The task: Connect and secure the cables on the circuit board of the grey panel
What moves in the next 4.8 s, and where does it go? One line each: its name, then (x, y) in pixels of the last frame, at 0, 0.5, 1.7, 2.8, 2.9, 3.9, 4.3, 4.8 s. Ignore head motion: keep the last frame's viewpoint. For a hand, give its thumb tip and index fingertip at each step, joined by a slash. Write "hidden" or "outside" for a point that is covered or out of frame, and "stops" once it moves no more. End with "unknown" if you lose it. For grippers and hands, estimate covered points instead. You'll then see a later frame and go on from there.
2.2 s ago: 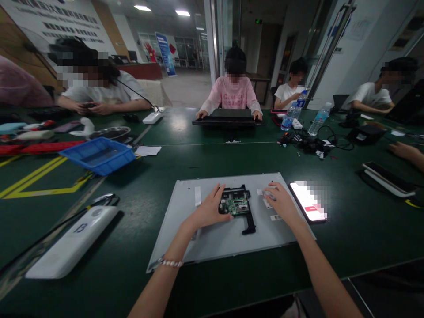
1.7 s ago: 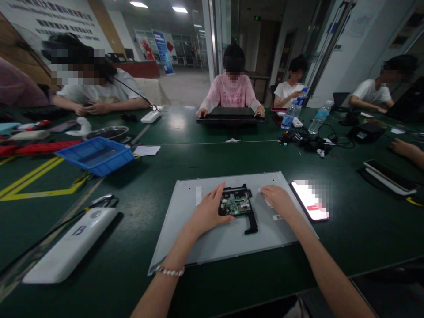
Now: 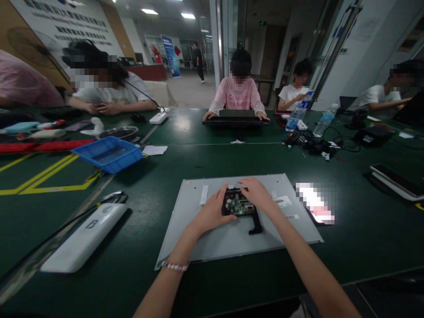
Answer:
white flat ribbon cable: (281, 201) (276, 198) (265, 199) (265, 199) (265, 199) (266, 200) (273, 197) (278, 197)
right hand: (243, 188)/(238, 183) (281, 195)/(275, 192) (264, 204)/(258, 199) (261, 204)/(259, 202) (261, 205)/(258, 201) (261, 206)/(259, 205) (271, 198)/(270, 200) (274, 196)/(271, 194)

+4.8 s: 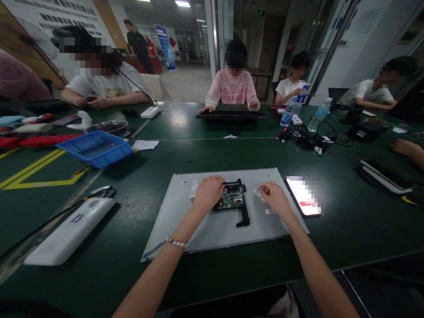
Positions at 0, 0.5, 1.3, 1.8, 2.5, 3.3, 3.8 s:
small white tape piece: (220, 181) (220, 181) (220, 181) (251, 185) (232, 184) stops
white flat ribbon cable: (258, 192) (259, 195) (260, 195) (255, 199) (255, 199) (253, 195) (249, 197)
left hand: (223, 186)/(226, 182) (225, 177)/(228, 177) (230, 186)/(231, 175) (224, 208)/(218, 177) stops
right hand: (262, 192)/(260, 189) (263, 192)/(259, 190) (260, 188)/(258, 184) (255, 186)/(252, 186) (237, 185)/(234, 186) (260, 195)/(260, 195) (258, 197)/(256, 194)

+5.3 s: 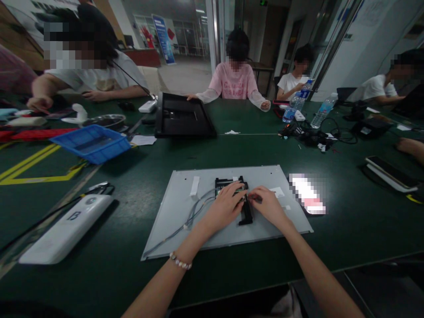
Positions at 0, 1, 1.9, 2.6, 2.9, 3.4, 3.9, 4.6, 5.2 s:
small white tape piece: (235, 178) (235, 178) (235, 178) (235, 178) (235, 178) (235, 178) (250, 177) (251, 175) (252, 182)
white flat ribbon cable: (249, 194) (253, 199) (267, 195) (269, 193) (268, 193) (266, 193) hidden hidden hidden
long white tape strip: (195, 185) (193, 185) hidden (190, 199) stops
left hand: (241, 202)/(249, 194) (191, 195)/(195, 192) (213, 198)/(215, 196) (239, 171)/(243, 173) (252, 175)/(252, 178) (228, 204)/(225, 172) (226, 210)/(224, 176) stops
right hand: (253, 200)/(249, 198) (252, 201)/(247, 189) (269, 192)/(264, 187) (269, 192)/(263, 188) (268, 192)/(263, 188) (269, 190)/(265, 186) (253, 181)/(250, 175) (253, 178)/(250, 177) (259, 182)/(251, 182)

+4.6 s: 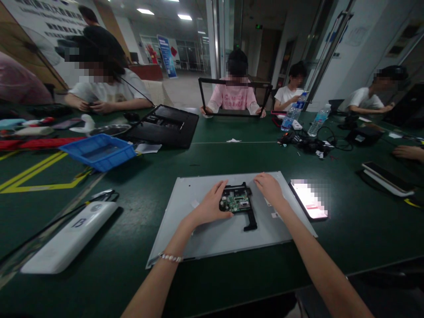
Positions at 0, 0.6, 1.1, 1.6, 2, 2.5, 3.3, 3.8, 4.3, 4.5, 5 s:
small white tape piece: (255, 180) (257, 187) (255, 187) (256, 186) (257, 186) (257, 184) (234, 183) stops
right hand: (258, 182)/(254, 182) (263, 187)/(256, 187) (257, 188)/(254, 185) (258, 187)/(256, 187) (259, 187)/(257, 184) (259, 187)/(256, 187) (239, 184)/(236, 183) (240, 184)/(233, 182) (241, 188)/(236, 187) stops

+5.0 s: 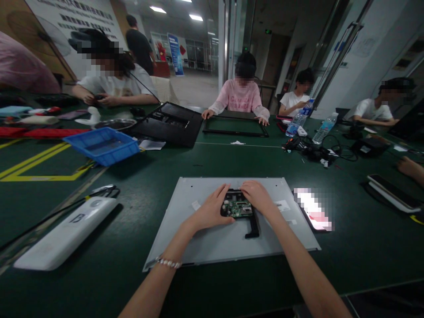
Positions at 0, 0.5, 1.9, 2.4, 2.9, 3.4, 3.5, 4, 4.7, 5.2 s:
left hand: (232, 220)/(230, 184) (233, 220)/(230, 185) (235, 219)/(233, 182) (235, 197)/(237, 183) (243, 189)/(242, 191) (241, 187)/(240, 191) (241, 186)/(240, 190) (244, 188)/(241, 190) (255, 213)/(258, 205) (250, 211)/(256, 204)
right hand: (243, 191)/(239, 191) (243, 191)/(239, 191) (277, 206)/(272, 196) (276, 206)/(271, 202) (277, 207)/(271, 202) (277, 207)/(271, 202) (276, 207)/(271, 202) (277, 208)/(271, 203) (278, 206)/(272, 203) (274, 205)/(269, 200)

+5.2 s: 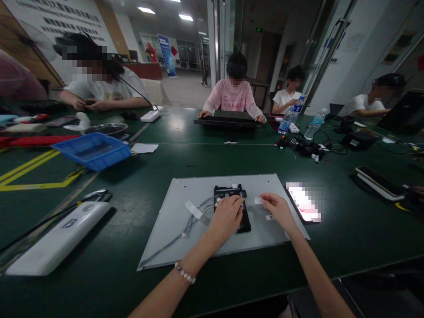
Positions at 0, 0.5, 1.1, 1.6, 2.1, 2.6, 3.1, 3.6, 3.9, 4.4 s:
white flat ribbon cable: (259, 201) (249, 201) (248, 202) (247, 201) (246, 202) (247, 201) (248, 202) (252, 200) (262, 199) (263, 201)
left hand: (240, 208)/(245, 202) (239, 209)/(246, 202) (239, 210)/(247, 200) (241, 211)/(247, 206) (241, 211)/(247, 206) (242, 210)/(247, 200) (241, 210)/(246, 199) (240, 207)/(245, 194) (234, 187)/(237, 183) (234, 182)/(235, 185)
right hand: (263, 201)/(259, 197) (253, 202)/(249, 196) (251, 202)/(248, 197) (250, 203)/(246, 198) (252, 205)/(247, 203) (253, 204)/(248, 198) (253, 201)/(248, 198) (259, 199)/(256, 198) (269, 198)/(265, 196) (269, 200)/(265, 199)

